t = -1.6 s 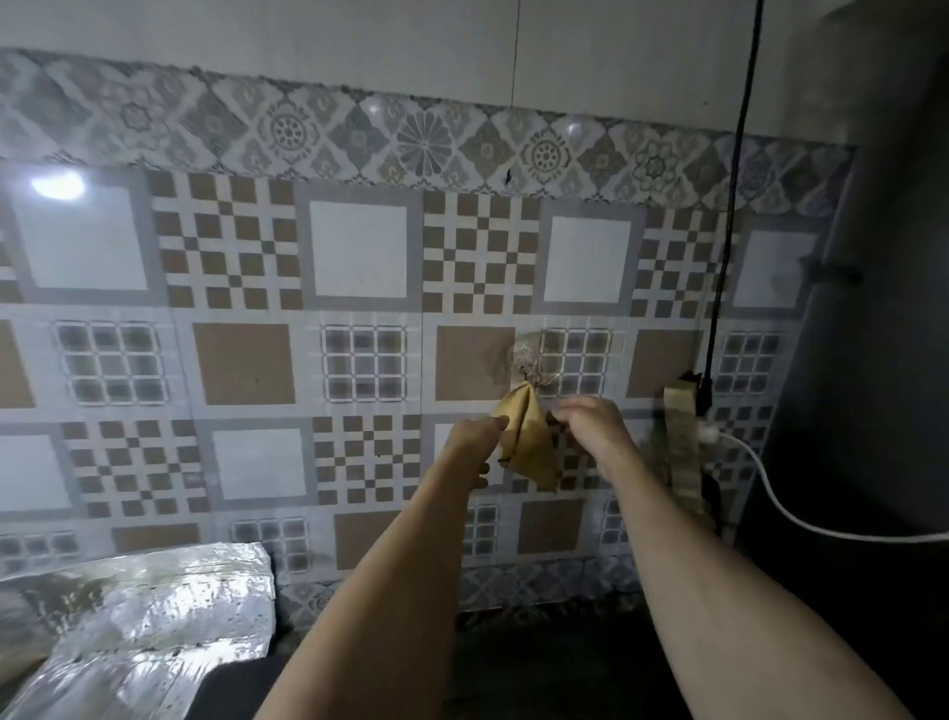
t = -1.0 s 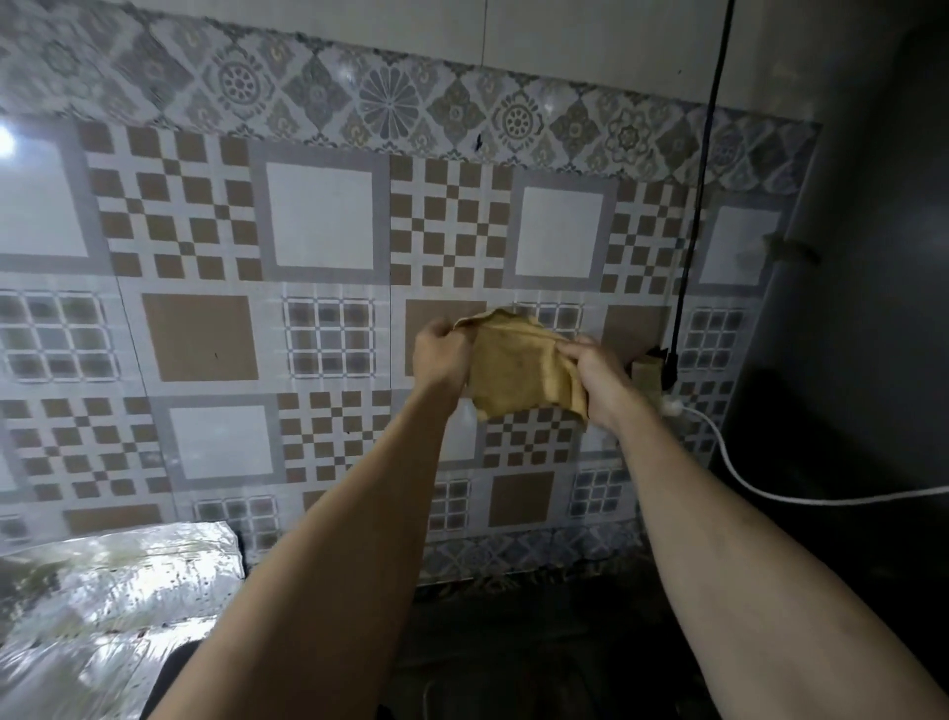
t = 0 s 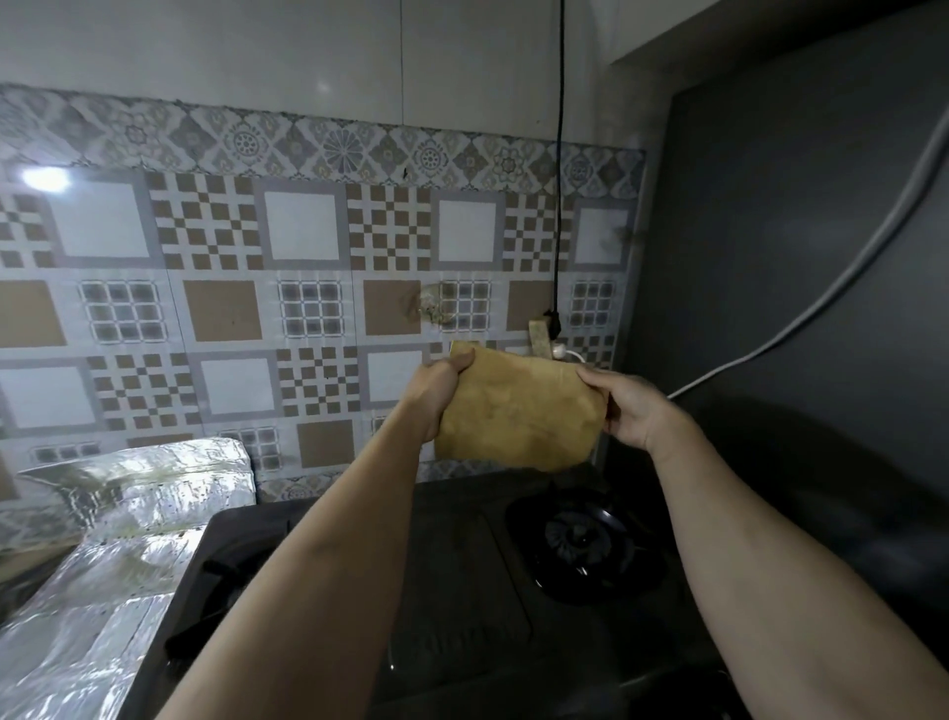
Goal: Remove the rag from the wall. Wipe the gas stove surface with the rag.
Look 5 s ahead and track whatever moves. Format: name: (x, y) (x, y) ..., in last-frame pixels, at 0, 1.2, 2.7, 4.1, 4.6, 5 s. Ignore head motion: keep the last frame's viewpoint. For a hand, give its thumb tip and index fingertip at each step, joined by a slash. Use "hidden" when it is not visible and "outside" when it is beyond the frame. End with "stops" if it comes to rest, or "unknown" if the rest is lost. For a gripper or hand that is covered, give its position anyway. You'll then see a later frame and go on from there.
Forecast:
yellow rag: (522, 408) (549, 420) (606, 466) (586, 472) (595, 460) (609, 451)
left hand: (475, 349)/(478, 372) (555, 360)/(566, 373) (595, 433)/(603, 457) (569, 441)/(581, 427) (541, 451)/(538, 451) (507, 524)/(494, 502)
right hand: (574, 371)/(568, 374) (581, 368)/(582, 388) (609, 433)/(596, 441) (569, 461)/(550, 444) (586, 457)/(585, 456) (615, 448)/(599, 448)

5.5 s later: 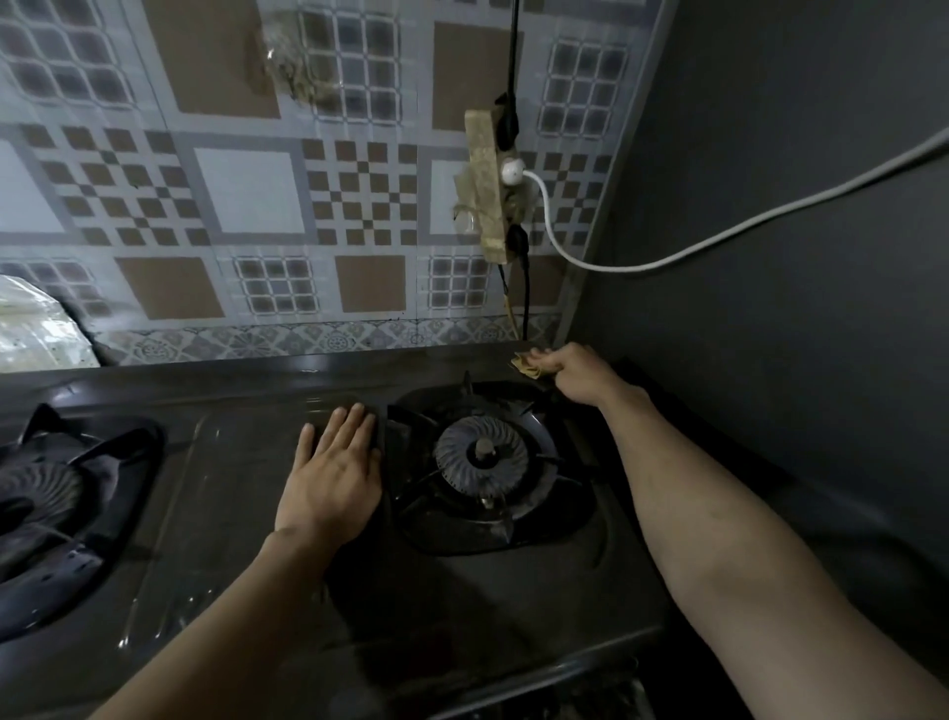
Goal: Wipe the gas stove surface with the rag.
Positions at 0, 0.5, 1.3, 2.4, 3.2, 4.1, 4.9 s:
yellow rag: (528, 365) (584, 450) (624, 499) (513, 350) (615, 538) (449, 343) (409, 352)
right hand: (567, 378)/(527, 360) (621, 474)/(587, 444) (654, 521)/(616, 490) (537, 354)/(510, 347) (664, 566)/(614, 520) (463, 333)/(454, 341) (427, 352)/(427, 366)

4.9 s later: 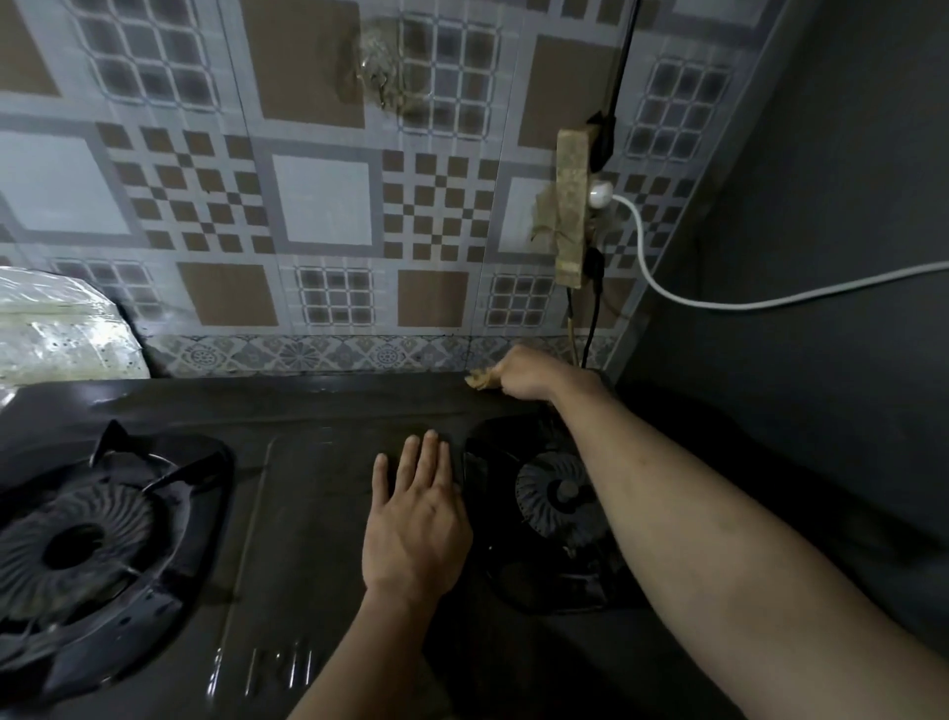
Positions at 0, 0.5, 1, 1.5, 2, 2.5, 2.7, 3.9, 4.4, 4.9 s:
yellow rag: (480, 379) (455, 375) (456, 349) (443, 395) (407, 442) (429, 354) (389, 365) outside (363, 360) (358, 498)
left hand: (457, 480)/(444, 428) (455, 477)/(442, 429) (433, 459)/(420, 412) (335, 473)/(330, 427) (334, 481)/(329, 433) (331, 482)/(325, 430) (331, 482)/(326, 428) (324, 493)/(324, 438) (331, 481)/(326, 429) (335, 487)/(325, 435)
right hand: (501, 380)/(497, 394) (476, 363)/(474, 381) (469, 349)/(463, 365) (427, 377)/(427, 390) (420, 433)/(429, 442) (435, 332)/(416, 335) (397, 364)/(390, 380) outside (373, 358)/(369, 373) (371, 495)/(371, 499)

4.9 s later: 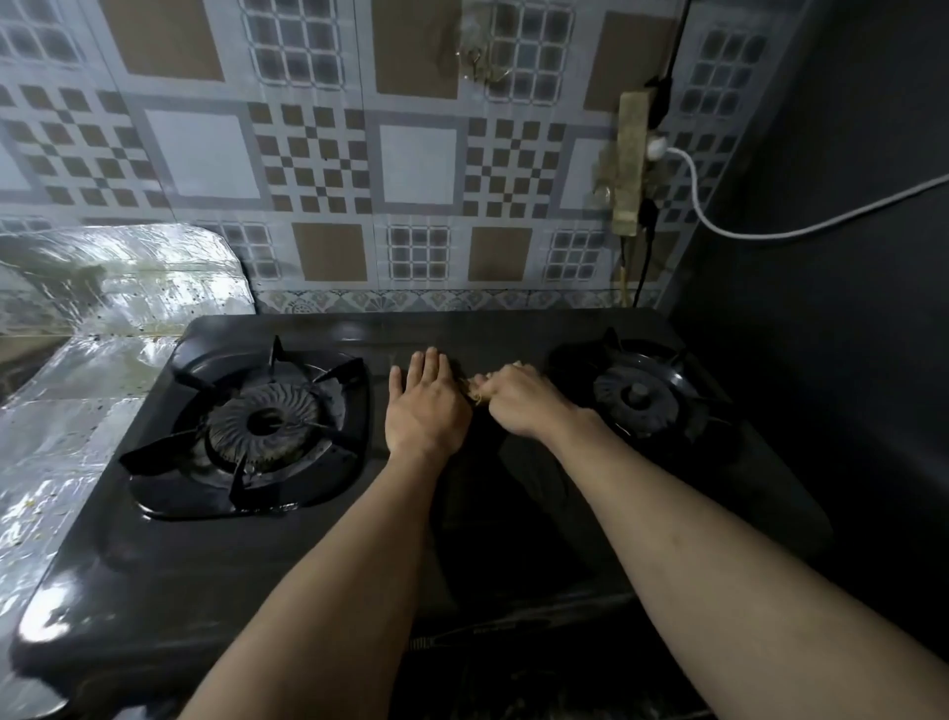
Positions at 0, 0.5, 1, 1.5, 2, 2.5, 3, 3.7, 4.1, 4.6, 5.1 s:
yellow rag: (474, 389) (524, 561) (476, 318) (524, 513) (713, 545) (836, 493) (825, 469) (747, 446) (576, 518) (482, 335) (391, 340)
left hand: (453, 385)/(438, 348) (450, 386)/(438, 351) (450, 382)/(438, 347) (451, 387)/(441, 352) (447, 383)/(438, 351) (448, 383)/(438, 354) (449, 383)/(438, 354) (450, 384)/(437, 351) (449, 387)/(439, 352) (406, 420)/(398, 364) (330, 463)/(321, 399)
right hand: (488, 383)/(482, 394) (572, 588)/(547, 606) (495, 318)/(482, 332) (559, 532)/(523, 491) (754, 595)/(694, 540) (851, 482)/(843, 448) (826, 467)/(819, 456) (758, 486)/(727, 457) (562, 532)/(565, 491) (488, 337)/(472, 324) (404, 347)/(390, 334)

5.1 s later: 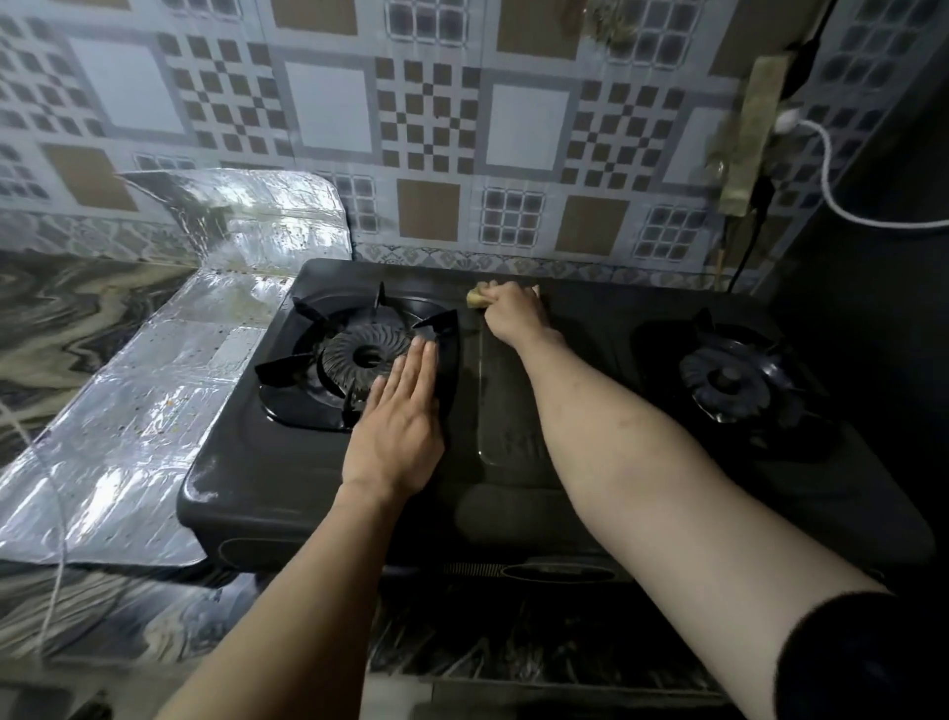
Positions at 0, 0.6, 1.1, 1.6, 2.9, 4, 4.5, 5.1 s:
yellow rag: (483, 297) (470, 496) (466, 533) (521, 275) (472, 553) (385, 534) (361, 454) (358, 468)
left hand: (426, 399)/(424, 340) (422, 408)/(422, 343) (424, 407)/(422, 341) (424, 393)/(419, 334) (420, 403)/(422, 339) (255, 465)/(271, 421) (257, 464)/(273, 417) (247, 472)/(274, 420)
right hand: (496, 304)/(482, 291) (491, 513)/(454, 474) (499, 555)/(448, 521) (535, 261)/(518, 268) (504, 579)/(445, 532) (415, 568)/(370, 518) (365, 489)/(339, 442) (375, 472)/(357, 455)

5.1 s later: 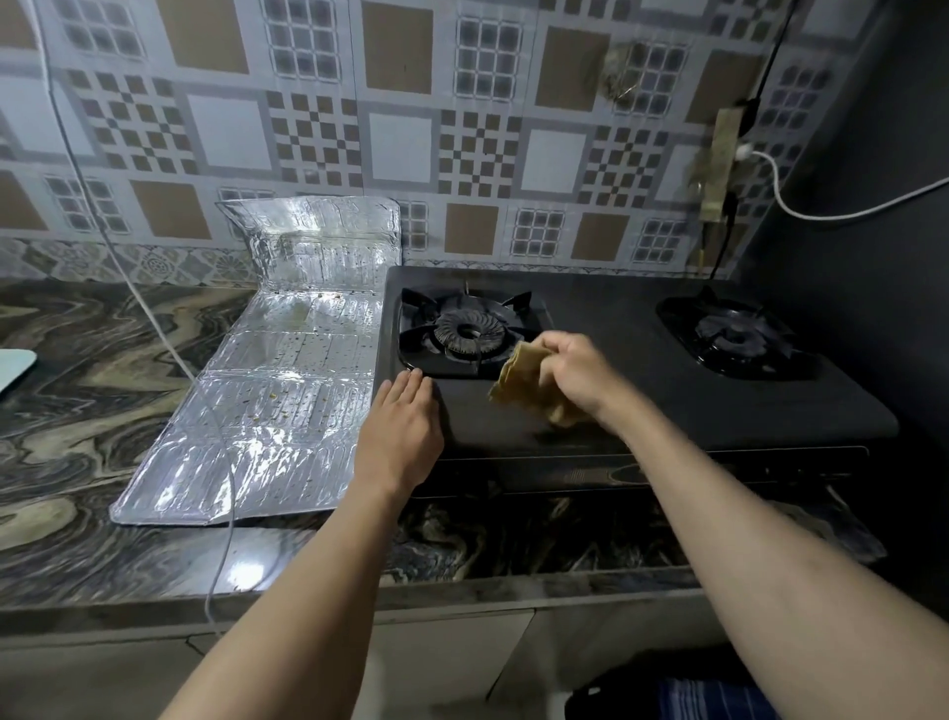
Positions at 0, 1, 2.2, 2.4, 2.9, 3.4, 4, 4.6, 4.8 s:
yellow rag: (528, 380) (474, 405) (406, 383) (406, 422) (396, 413) (450, 347) (406, 249) (504, 275) (529, 276)
left hand: (428, 402)/(424, 373) (418, 404)/(417, 377) (389, 416)/(386, 382) (371, 397)/(385, 387) (374, 395)/(409, 407) (394, 372)/(393, 379) (393, 308)/(402, 290) stops
right hand: (544, 379)/(524, 372) (484, 419)/(473, 403) (424, 387)/(399, 368) (426, 431)/(394, 410) (419, 425)/(379, 404) (471, 353)/(438, 340) (418, 248)/(398, 249) (522, 281)/(508, 283) (541, 259)/(525, 273)

